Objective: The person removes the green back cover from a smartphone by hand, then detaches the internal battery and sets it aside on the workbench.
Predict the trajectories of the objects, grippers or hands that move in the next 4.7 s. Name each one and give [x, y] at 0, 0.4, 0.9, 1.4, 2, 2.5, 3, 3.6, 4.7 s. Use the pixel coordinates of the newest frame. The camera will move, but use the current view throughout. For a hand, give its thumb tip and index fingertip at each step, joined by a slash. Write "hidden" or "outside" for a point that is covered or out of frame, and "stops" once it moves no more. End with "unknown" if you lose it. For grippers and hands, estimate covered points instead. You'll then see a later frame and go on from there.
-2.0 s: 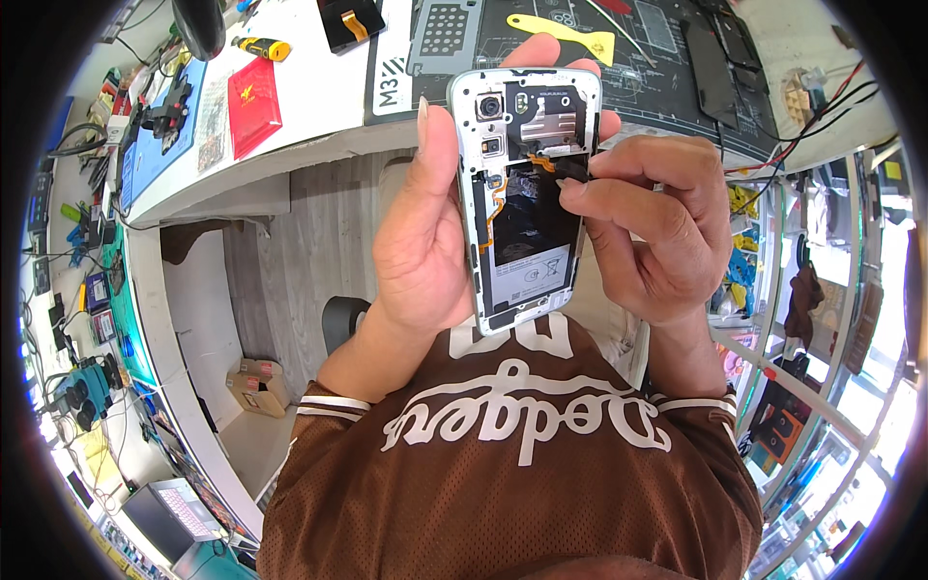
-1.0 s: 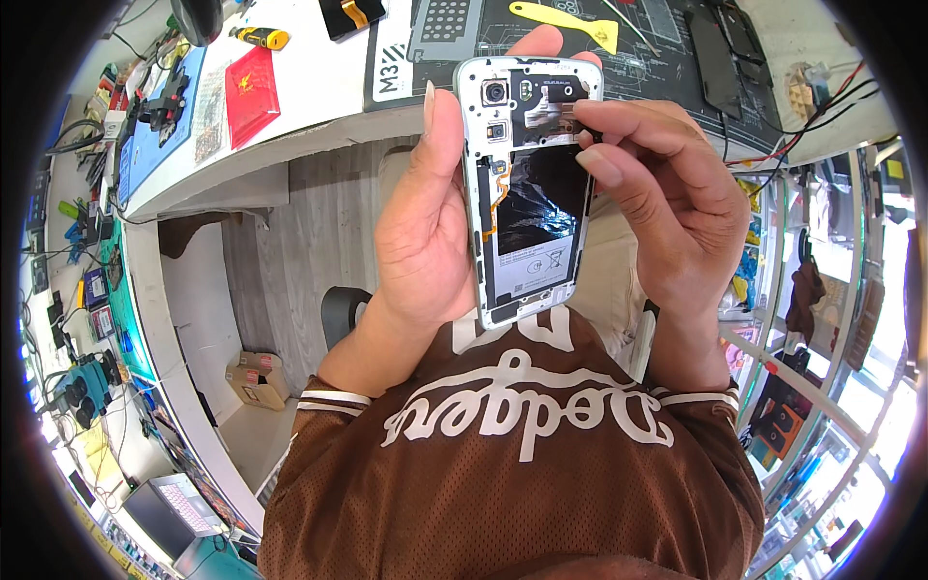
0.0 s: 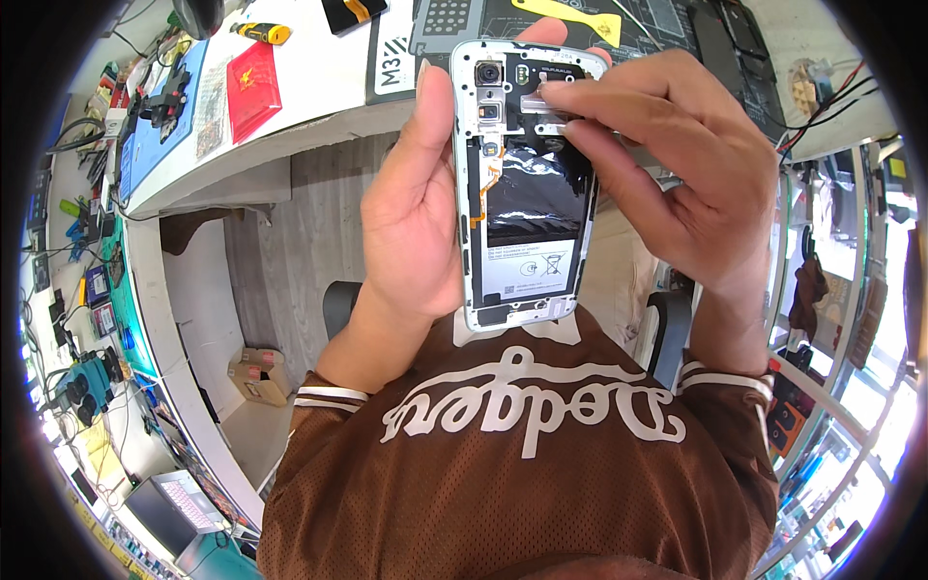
opened smartphone with exposed battery: [525, 188] [530, 194] [539, 205] [539, 195] [513, 170] [531, 171] [546, 201] [541, 178] [524, 149]
small black sensor with orange flex cable: hidden hidden hidden hidden hidden [538, 101] [556, 91] [547, 111] [528, 80]
left hand: [414, 73]/[550, 39] [433, 78]/[562, 47] [446, 77]/[579, 82] [432, 56]/[578, 39] [392, 50]/[529, 18] [423, 45]/[548, 17] [464, 44]/[597, 61] [433, 54]/[563, 28] [407, 83]/outside
right hand: [591, 131]/[565, 97] [584, 139]/[563, 101] [603, 106]/[601, 92] [738, 75]/[723, 51] [619, 125]/[598, 82] [617, 97]/[606, 75] [619, 59]/[619, 70] [634, 32]/[620, 21] [562, 91]/[550, 54]

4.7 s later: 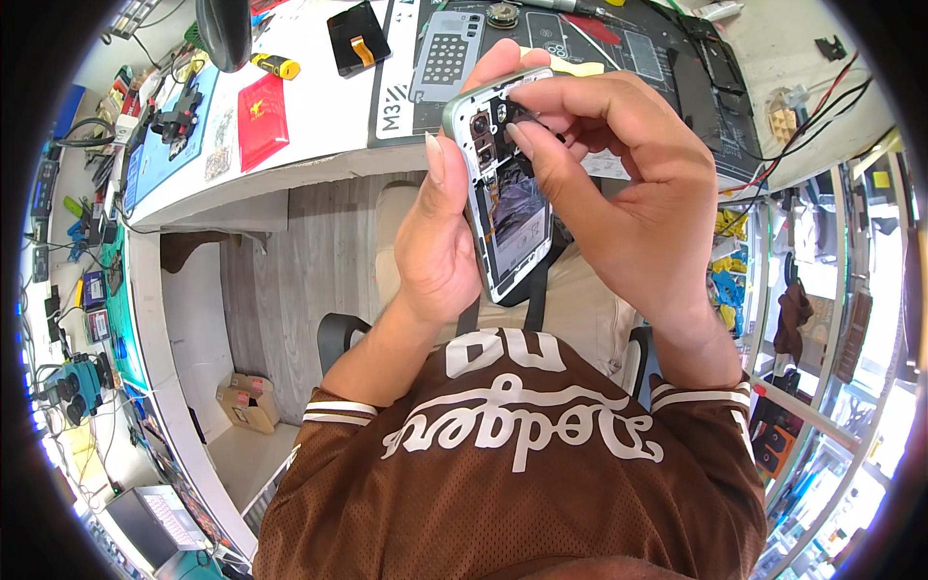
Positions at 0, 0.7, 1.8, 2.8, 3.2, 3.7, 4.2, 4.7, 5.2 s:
opened smartphone with exposed battery: [506, 188] [521, 180] [503, 172] [526, 184] [500, 159] [465, 169] [495, 185] [517, 181] [525, 186]
small black sensor with orange flex cable: [512, 128] [526, 128] [512, 178] [588, 114] [523, 192] [456, 228] [477, 186] [509, 158] [520, 160]
left hand: [411, 131]/[505, 44] [448, 157]/[525, 54] [408, 197]/[533, 63] [397, 112]/[528, 49] [364, 244]/[491, 36] [299, 244]/[392, 46] [310, 223]/[470, 25] [380, 150]/[522, 31] [398, 150]/[528, 38]
right hand: [541, 136]/[531, 105] [545, 152]/[547, 119] [532, 196]/[539, 164] [605, 125]/[592, 75] [562, 207]/[570, 174] [484, 249]/[459, 253] [580, 180]/[598, 132] [560, 142]/[569, 111] [553, 122]/[566, 114]

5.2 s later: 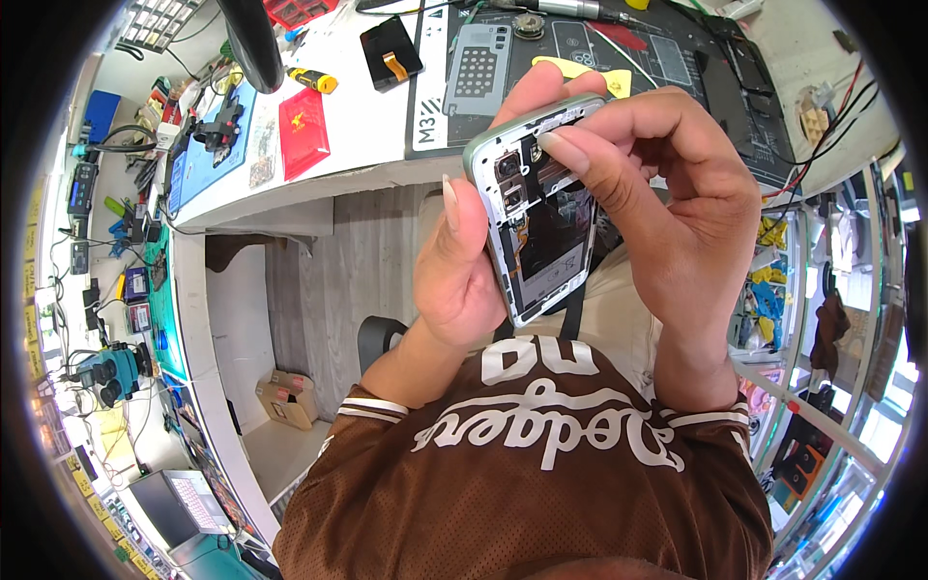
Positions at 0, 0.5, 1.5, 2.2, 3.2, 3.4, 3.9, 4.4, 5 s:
opened smartphone with exposed battery: [539, 210] [543, 219] [547, 233] [553, 233] [560, 234] [564, 237] [567, 238] [556, 234] [541, 231]
small black sensor with orange flex cable: [534, 186] [542, 188] hidden hidden [574, 171] [577, 156] [588, 133] [639, 117] [727, 125]
left hand: [417, 183]/[540, 63] [423, 161]/[540, 78] [440, 130]/[557, 84] [442, 130]/[568, 90] [460, 135]/[569, 93] [471, 128]/[586, 99] [490, 121]/[598, 127] [480, 123]/[586, 115] [464, 124]/[561, 99]
right hand: [568, 146]/[581, 137] [575, 141]/[600, 132] [636, 188]/[639, 138] [642, 159]/[633, 126] [590, 193]/[591, 156] [604, 166]/[599, 145] [590, 125]/[596, 124] [671, 105]/[624, 105] [745, 131]/[690, 90]

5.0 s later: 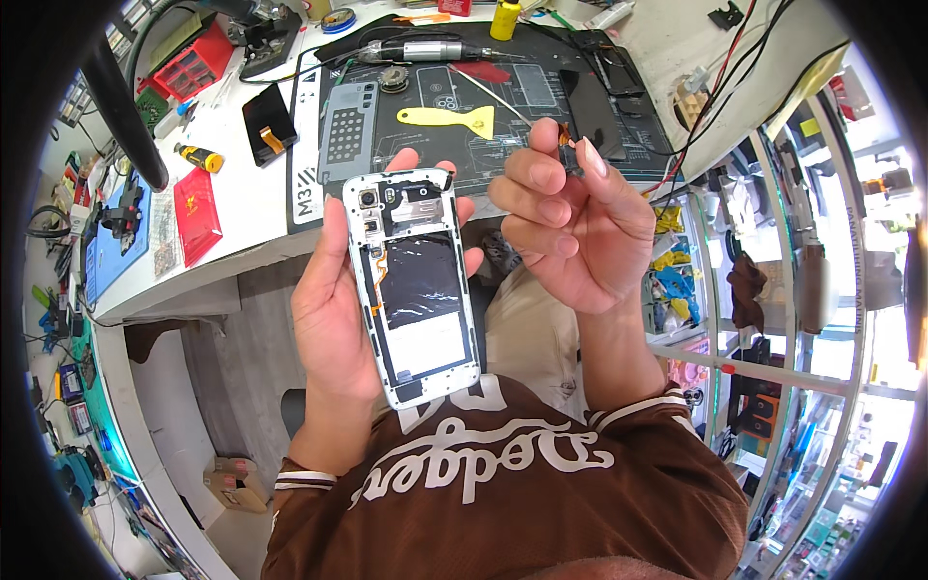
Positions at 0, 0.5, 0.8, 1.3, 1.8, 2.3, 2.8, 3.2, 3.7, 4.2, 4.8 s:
opened smartphone with exposed battery: [413, 287] [403, 289] [400, 293] [382, 309] [397, 304] [396, 296] [398, 295] [407, 293] [404, 297] [400, 298] [352, 295]
small black sensor with orange flex cable: [570, 149] [565, 148] [533, 162] [482, 205] [463, 187] [453, 181] [442, 175] [434, 170] [449, 146] [455, 174] [427, 132]
left hand: [328, 201]/[415, 157] [314, 214]/[399, 161] [295, 230]/[394, 164] [274, 282]/[413, 181] [293, 232]/[425, 197] [294, 216]/[412, 170] [292, 219]/[412, 172] [307, 223]/[423, 187] [297, 229]/[416, 181] [295, 241]/[421, 173] [264, 244]/[353, 182]
right hand: [592, 148]/[526, 126] [590, 181]/[521, 117] [557, 162]/[492, 142] [490, 184]/[462, 216] [471, 160]/[444, 191] [457, 133]/[434, 188] [434, 130]/[422, 171] [419, 150]/[431, 183] [441, 157]/[447, 174] [466, 181]/[452, 171] [433, 138]/[419, 122]

